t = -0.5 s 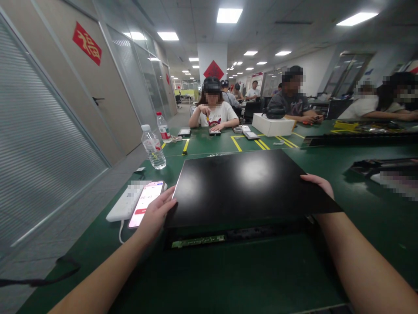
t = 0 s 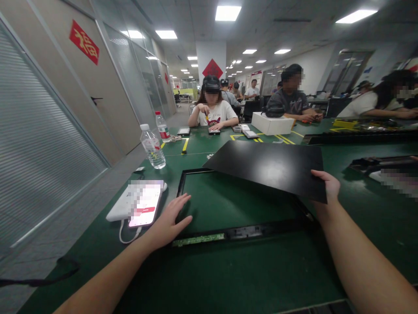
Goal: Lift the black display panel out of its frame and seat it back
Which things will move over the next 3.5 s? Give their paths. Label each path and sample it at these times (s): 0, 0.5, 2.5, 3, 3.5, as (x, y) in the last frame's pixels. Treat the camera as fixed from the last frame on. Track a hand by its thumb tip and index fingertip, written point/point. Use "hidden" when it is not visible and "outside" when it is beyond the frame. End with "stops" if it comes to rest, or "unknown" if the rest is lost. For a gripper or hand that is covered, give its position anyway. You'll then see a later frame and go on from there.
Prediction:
black display panel: (271, 166) (306, 162) (309, 169) stops
left hand: (191, 217)/(192, 197) (192, 220)/(196, 203) (192, 222)/(197, 206) stops
right hand: (310, 172)/(312, 174) (328, 172)/(338, 177) (321, 187)/(330, 183) (317, 187)/(329, 185) (318, 187)/(328, 184)

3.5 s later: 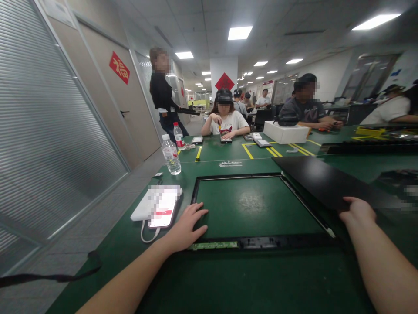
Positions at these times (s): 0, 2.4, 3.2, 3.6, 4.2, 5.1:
black display panel: (328, 181) (256, 186) (240, 189) (234, 190) (237, 194) (246, 198)
left hand: (205, 227)/(209, 212) (186, 198)/(193, 189) (184, 199)/(190, 184) (184, 198)/(187, 185) (187, 201)/(191, 188) (196, 208)/(199, 195)
right hand: (340, 201)/(352, 197) (318, 188)/(313, 182) (304, 189)/(297, 189) (306, 186)/(298, 182) (301, 186)/(298, 183) (304, 187)/(303, 187)

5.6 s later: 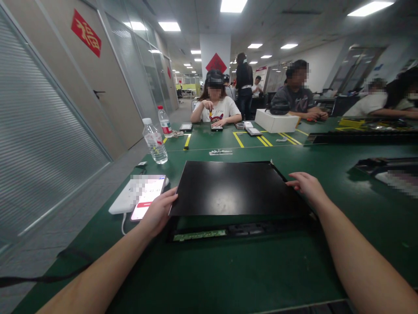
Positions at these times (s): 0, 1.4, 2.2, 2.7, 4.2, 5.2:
left hand: (182, 197)/(187, 187) (185, 199)/(186, 186) (187, 199)/(184, 188) (187, 199)/(184, 189) (184, 206)/(182, 198) (185, 206)/(185, 199)
right hand: (290, 175)/(288, 177) (288, 182)/(286, 182) stops

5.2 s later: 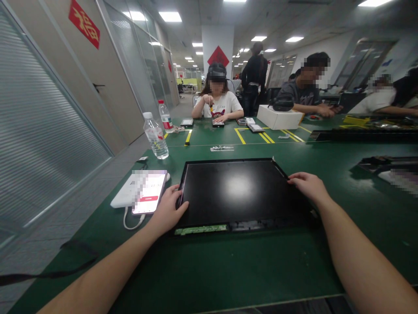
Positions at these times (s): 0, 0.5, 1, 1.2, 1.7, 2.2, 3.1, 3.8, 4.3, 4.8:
left hand: (186, 201)/(186, 194) (188, 203)/(189, 193) (191, 216)/(196, 201) (190, 219)/(196, 203) (185, 223)/(197, 206) (183, 223)/(199, 208) (181, 224)/(199, 211) (184, 223)/(198, 209) (184, 222)/(199, 214) (188, 214)/(193, 199)

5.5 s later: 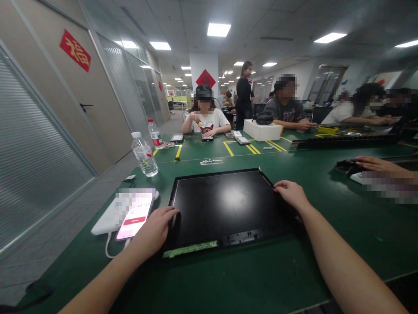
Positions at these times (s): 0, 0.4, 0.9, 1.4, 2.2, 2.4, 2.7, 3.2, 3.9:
left hand: (166, 223)/(179, 213) (166, 221)/(177, 208) (166, 221)/(173, 208) (168, 213)/(172, 199) (175, 214)/(171, 199) (177, 216)/(174, 200) (177, 213)/(174, 197) (177, 212)/(173, 198) (177, 209)/(174, 193)

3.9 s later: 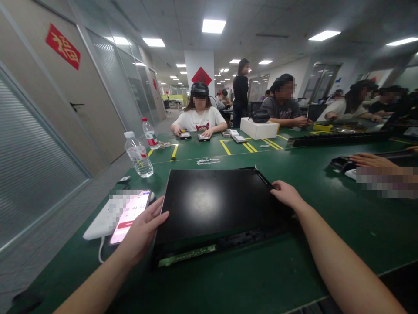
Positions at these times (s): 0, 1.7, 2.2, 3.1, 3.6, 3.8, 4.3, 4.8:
black display panel: (217, 200) (239, 186) (261, 179) (294, 169) (295, 169) (295, 169) (294, 169) (293, 172)
left hand: (173, 211)/(170, 194) (166, 207)/(168, 195) (182, 228)/(183, 207) (183, 232)/(185, 214) stops

